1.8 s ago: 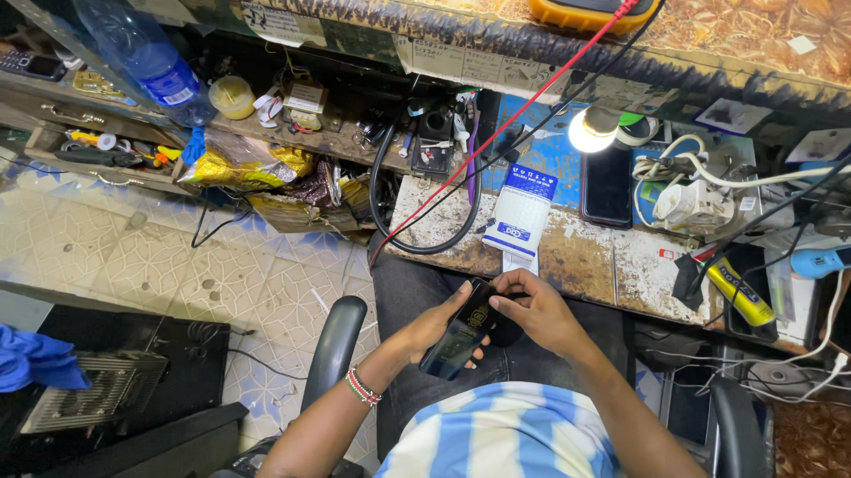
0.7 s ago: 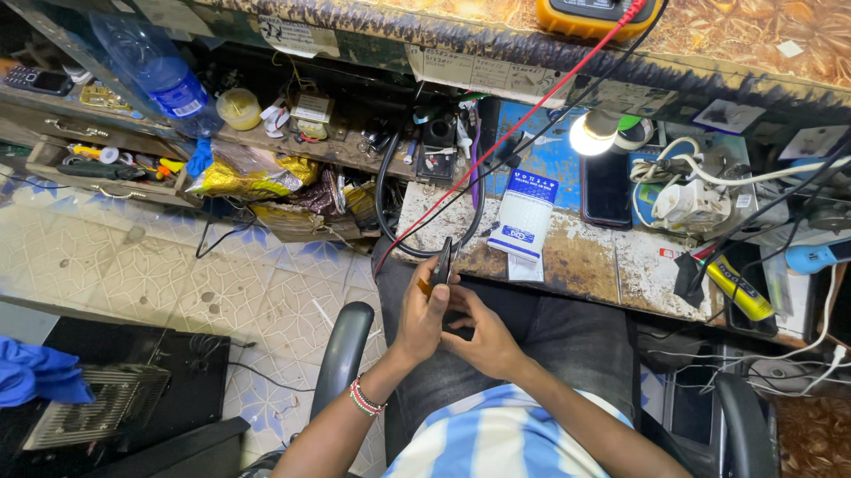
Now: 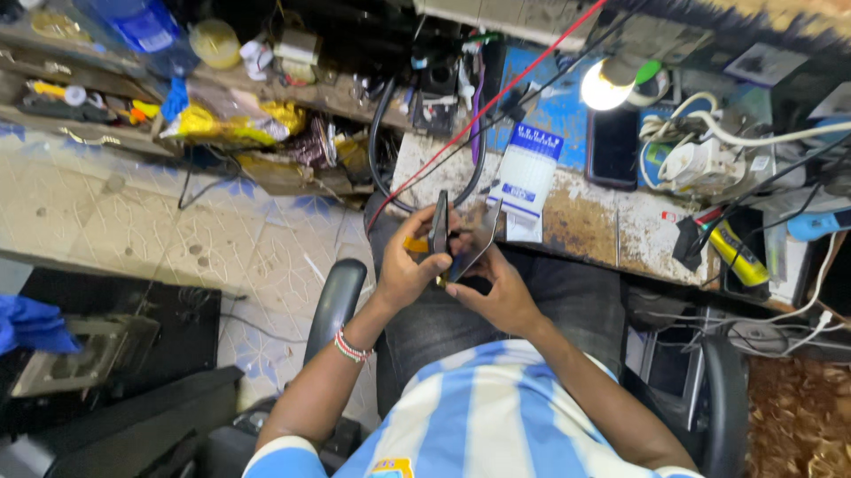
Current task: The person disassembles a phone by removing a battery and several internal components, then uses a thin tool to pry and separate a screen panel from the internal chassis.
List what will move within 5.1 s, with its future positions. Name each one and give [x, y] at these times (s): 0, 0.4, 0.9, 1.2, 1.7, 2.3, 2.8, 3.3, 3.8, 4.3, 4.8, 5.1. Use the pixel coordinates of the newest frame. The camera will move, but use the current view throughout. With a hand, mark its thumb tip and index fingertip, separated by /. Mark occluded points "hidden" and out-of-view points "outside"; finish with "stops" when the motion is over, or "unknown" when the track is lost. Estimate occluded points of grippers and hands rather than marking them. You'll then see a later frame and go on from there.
black phone chassis: [440, 232] [435, 231] [450, 241] [444, 237] [443, 228] [446, 242] [450, 241] [479, 244] [492, 242] [503, 238] [474, 244] [461, 236]
screen panel with orange flex cable: [481, 242] [483, 235] [466, 248] [457, 247] [459, 239] [456, 242] [462, 246] [492, 242] stops
left hand: [449, 260]/[443, 202] [453, 268]/[437, 201] [464, 281]/[455, 212] [461, 283]/[451, 209] [456, 248]/[440, 204] [465, 261]/[452, 212] [471, 264]/[456, 221] [466, 258]/[454, 213] [471, 264]/[470, 252] [414, 245]/[463, 284] [481, 289]/[466, 227] [481, 283]/[472, 228]
right hand: [446, 291]/[459, 245] [457, 285]/[474, 227] [462, 290]/[471, 230] [459, 291]/[467, 230] [453, 295]/[462, 238] [456, 296]/[461, 240] [445, 298]/[452, 245] [464, 280]/[465, 243] [488, 281]/[475, 256] [495, 275]/[479, 252] [466, 296]/[470, 242] [463, 294]/[471, 238]

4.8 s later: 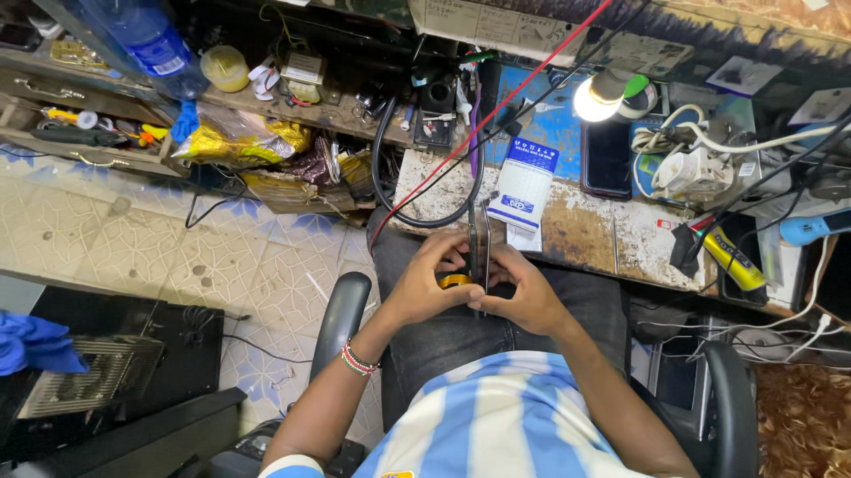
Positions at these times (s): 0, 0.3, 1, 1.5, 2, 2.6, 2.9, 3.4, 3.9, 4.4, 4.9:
black phone chassis: [475, 252] [462, 245] [472, 249] [439, 229] [442, 237] [451, 241] [447, 241] [453, 243] [533, 187] [545, 177] [547, 181]
screen panel with orange flex cable: [487, 255] [488, 252] [500, 248] [544, 224] [567, 207] [516, 181] [524, 184] [526, 186] [548, 185] [556, 179] [566, 179]
left hand: [482, 295]/[466, 237] [482, 289]/[472, 238] [481, 290]/[469, 230] [449, 253]/[448, 219] [447, 247]/[455, 226] [456, 253]/[460, 235] [454, 252]/[458, 234] [457, 249]/[470, 234] [555, 199]/[522, 199] [574, 179]/[541, 178] [566, 178]/[553, 179]
right hand: [468, 303]/[470, 251] [465, 301]/[471, 248] [484, 297]/[498, 232] [557, 246]/[533, 224] [597, 211]/[551, 212] [539, 189]/[541, 178] [552, 206]/[550, 194] [547, 215]/[540, 211] [540, 207]/[529, 216] [550, 197]/[548, 210] [570, 205]/[571, 211]

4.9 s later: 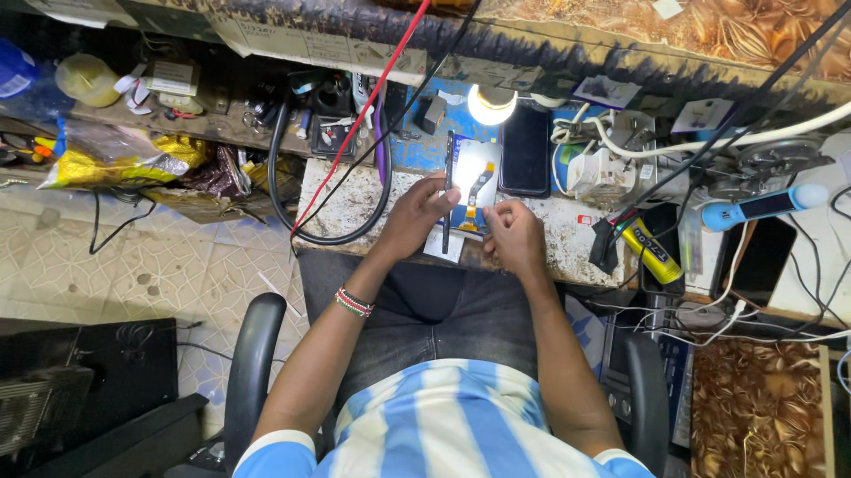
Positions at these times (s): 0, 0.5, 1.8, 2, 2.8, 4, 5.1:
black phone chassis: [448, 193] [423, 214] [354, 278] [350, 277] [346, 274] [338, 273] [341, 278]
left hand: [463, 192]/[459, 187] [424, 215]/[440, 210] [346, 293]/[379, 273] [342, 288]/[375, 273] [307, 259]/[375, 283] [333, 274]/[363, 290] [330, 277]/[372, 266]
right hand: [484, 210]/[489, 214] [493, 215]/[500, 204] [406, 281]/[422, 241] [401, 287]/[415, 246] [355, 125]/[378, 116] [385, 307]/[368, 292] [503, 324]/[498, 314]

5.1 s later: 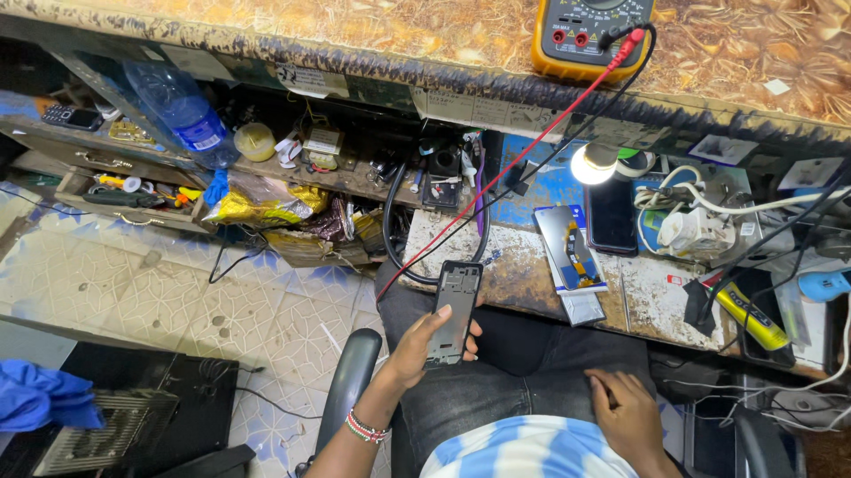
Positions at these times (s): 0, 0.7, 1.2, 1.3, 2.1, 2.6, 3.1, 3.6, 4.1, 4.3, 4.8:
black phone chassis: [453, 312] [456, 309] [458, 313] [454, 318] [454, 318] [456, 321] [457, 336] [462, 355] [462, 359] stops
metal tweezers: [625, 299] [625, 299] [625, 299] [625, 299] [638, 304] [626, 338] [559, 297] [525, 313] [505, 335] stops
left hand: [449, 308]/[479, 305] [433, 280]/[487, 299] [437, 283]/[488, 303] [431, 284]/[485, 304] [431, 282]/[486, 307] [437, 282]/[492, 300] [433, 287]/[493, 305] [445, 299]/[499, 317] [446, 308]/[497, 327] [449, 307]/[489, 320] [449, 310]/[481, 327]
right hand: [596, 382]/[588, 372] [554, 361]/[545, 349] [524, 269]/[517, 264] [521, 248]/[515, 242] [620, 304]/[633, 294] [634, 331]/[629, 327] [544, 286]/[515, 295] [497, 302]/[489, 290] [478, 313]/[474, 310] [470, 313]/[467, 311] [469, 321]/[467, 316]

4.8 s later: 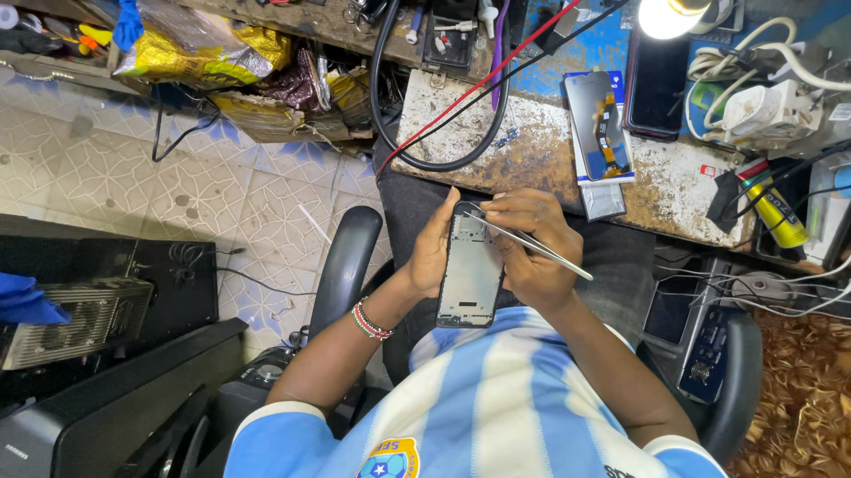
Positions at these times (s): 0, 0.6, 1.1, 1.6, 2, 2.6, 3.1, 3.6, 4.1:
black phone chassis: [472, 264] [470, 270] [461, 260] [451, 251] [450, 243] [449, 238] [460, 239] [461, 216] [464, 232]
metal tweezers: [532, 246] [529, 244] [510, 243] [501, 261] [489, 276] [491, 249] [782, 357] [603, 308] [516, 236]
left hand: [455, 203]/[493, 225] [463, 192]/[506, 218] [455, 202]/[496, 222] [447, 177]/[492, 197] [435, 167]/[486, 191] [430, 157]/[482, 169] [435, 170]/[507, 187] [431, 162]/[504, 168] [447, 178]/[497, 186]
right hand: [490, 223]/[487, 217] [487, 222]/[482, 220] [467, 227]/[466, 223] [446, 243]/[448, 247] [436, 259]/[435, 265] [434, 243]/[430, 245] [640, 281]/[621, 265] [521, 264]/[492, 254] [473, 208]/[465, 203]

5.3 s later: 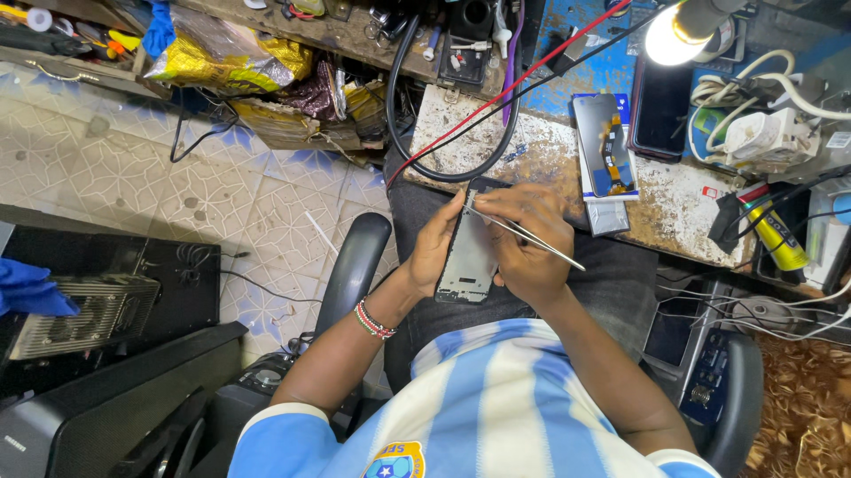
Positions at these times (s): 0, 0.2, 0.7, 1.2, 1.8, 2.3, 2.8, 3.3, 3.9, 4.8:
black phone chassis: [475, 242] [474, 232] [473, 245] [470, 242] [470, 241] [468, 230] [463, 222] [458, 217] stops
metal tweezers: [528, 238] [527, 232] [521, 242] [526, 237] [523, 237] [509, 249] [499, 250] [483, 264] stops
left hand: [462, 195]/[505, 205] [462, 196]/[504, 207] [459, 199]/[502, 217] [446, 195]/[488, 199] [433, 199]/[466, 201] [448, 187]/[498, 189] [441, 169]/[494, 180] [436, 173]/[484, 185] [438, 173]/[479, 186] [437, 172]/[498, 186]
right hand: [487, 211]/[477, 206] [491, 204]/[476, 194] [483, 216]/[471, 213] [485, 206]/[475, 200] [480, 211]/[469, 210] [461, 230]/[447, 234] [449, 233]/[439, 242] [435, 262]/[432, 265] [428, 271]/[425, 269] [436, 285]/[434, 285]

